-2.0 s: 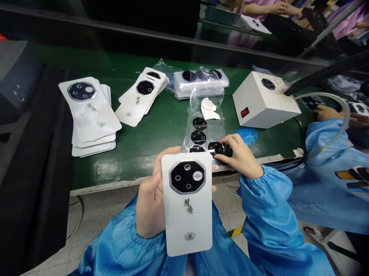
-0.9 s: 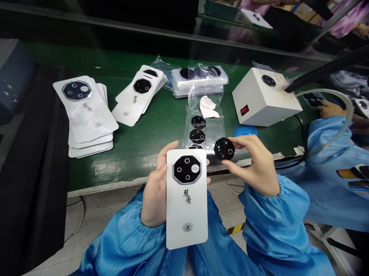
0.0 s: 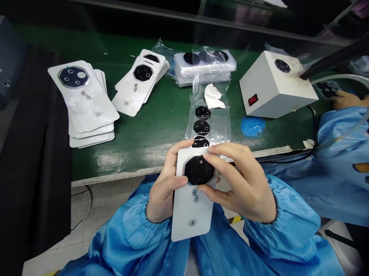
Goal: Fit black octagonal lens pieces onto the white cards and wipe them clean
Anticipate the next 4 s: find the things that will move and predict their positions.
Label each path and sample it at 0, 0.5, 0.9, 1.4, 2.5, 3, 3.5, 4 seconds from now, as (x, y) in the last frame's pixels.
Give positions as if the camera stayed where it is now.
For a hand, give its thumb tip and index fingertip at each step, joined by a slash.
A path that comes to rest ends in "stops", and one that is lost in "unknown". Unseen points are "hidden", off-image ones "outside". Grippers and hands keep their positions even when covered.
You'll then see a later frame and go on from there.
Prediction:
white card with octagonal camera frame: (193, 195) (193, 194) (196, 196) (197, 198) (205, 200) (207, 202) (206, 203) (211, 201)
black octagonal lens piece: (199, 169) (200, 169) (201, 173) (201, 174) (207, 172) (208, 173) (208, 173) (213, 174)
left hand: (190, 177)/(192, 141) (195, 170)/(193, 141) (194, 173)/(194, 143) (195, 177)/(193, 146) (200, 177)/(199, 141) (199, 175)/(201, 140) (204, 182)/(198, 137) (210, 181)/(200, 136)
right hand: (201, 179)/(205, 157) (202, 180)/(206, 159) (205, 182)/(206, 164) (203, 192)/(206, 168) (209, 185)/(213, 163) (211, 186)/(215, 162) (211, 194)/(215, 161) (229, 165)/(233, 167)

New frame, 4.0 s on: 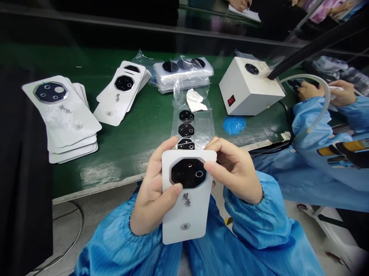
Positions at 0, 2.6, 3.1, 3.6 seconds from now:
white card with octagonal camera frame: (187, 197) hidden hidden (213, 187)
black octagonal lens piece: (189, 172) hidden hidden (210, 164)

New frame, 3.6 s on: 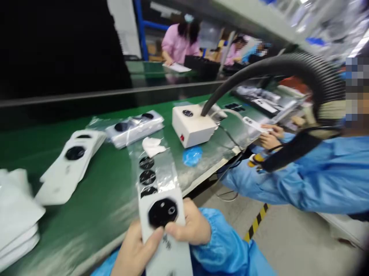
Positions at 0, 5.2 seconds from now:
white card with octagonal camera frame: (166, 239) (158, 232)
left hand: (162, 222)/(163, 225) (153, 233)/(154, 236)

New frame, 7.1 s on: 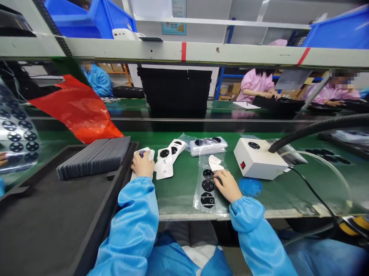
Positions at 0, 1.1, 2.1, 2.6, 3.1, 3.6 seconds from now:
white card with octagonal camera frame: (143, 163) (227, 225) (208, 244) (210, 244) (211, 245) (205, 232)
blue protective film: (143, 154) (228, 208) (211, 220) (213, 224) (212, 220) (208, 227)
left hand: (152, 158)/(146, 152) (219, 228)/(222, 205) (197, 203)/(211, 197) (201, 212)/(216, 206) (200, 208)/(215, 206) (192, 196)/(204, 192)
right hand: (212, 179)/(213, 176) (235, 204)/(215, 197) (214, 234)/(208, 218) (218, 216)/(220, 221) (217, 220)/(216, 222) (215, 249)/(213, 253)

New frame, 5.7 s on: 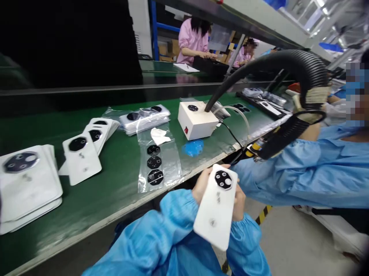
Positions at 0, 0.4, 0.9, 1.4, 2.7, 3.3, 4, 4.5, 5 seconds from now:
white card with octagonal camera frame: (217, 205) (123, 247) (102, 255) (118, 242) (123, 234) (118, 234) (115, 233) (115, 239) (109, 249)
small white wiping cloth: (159, 136) (159, 136) (159, 136) (159, 136) (161, 201) (142, 216) (141, 218) (150, 217) (154, 227)
left hand: (220, 164)/(230, 166) (103, 206)/(118, 186) (89, 216)/(120, 188) (99, 208)/(121, 183) (100, 204)/(119, 183) (100, 213)/(123, 188) (101, 217)/(125, 190) (98, 214)/(124, 189) (93, 220)/(123, 193)

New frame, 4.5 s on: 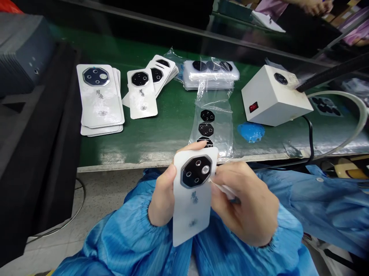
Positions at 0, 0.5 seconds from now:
white card with octagonal camera frame: (194, 195) (196, 207)
small white wiping cloth: (224, 189) (232, 204)
left hand: (176, 158)/(202, 144) (175, 164)/(209, 149)
right hand: (213, 182)/(209, 185) (225, 200)/(221, 200)

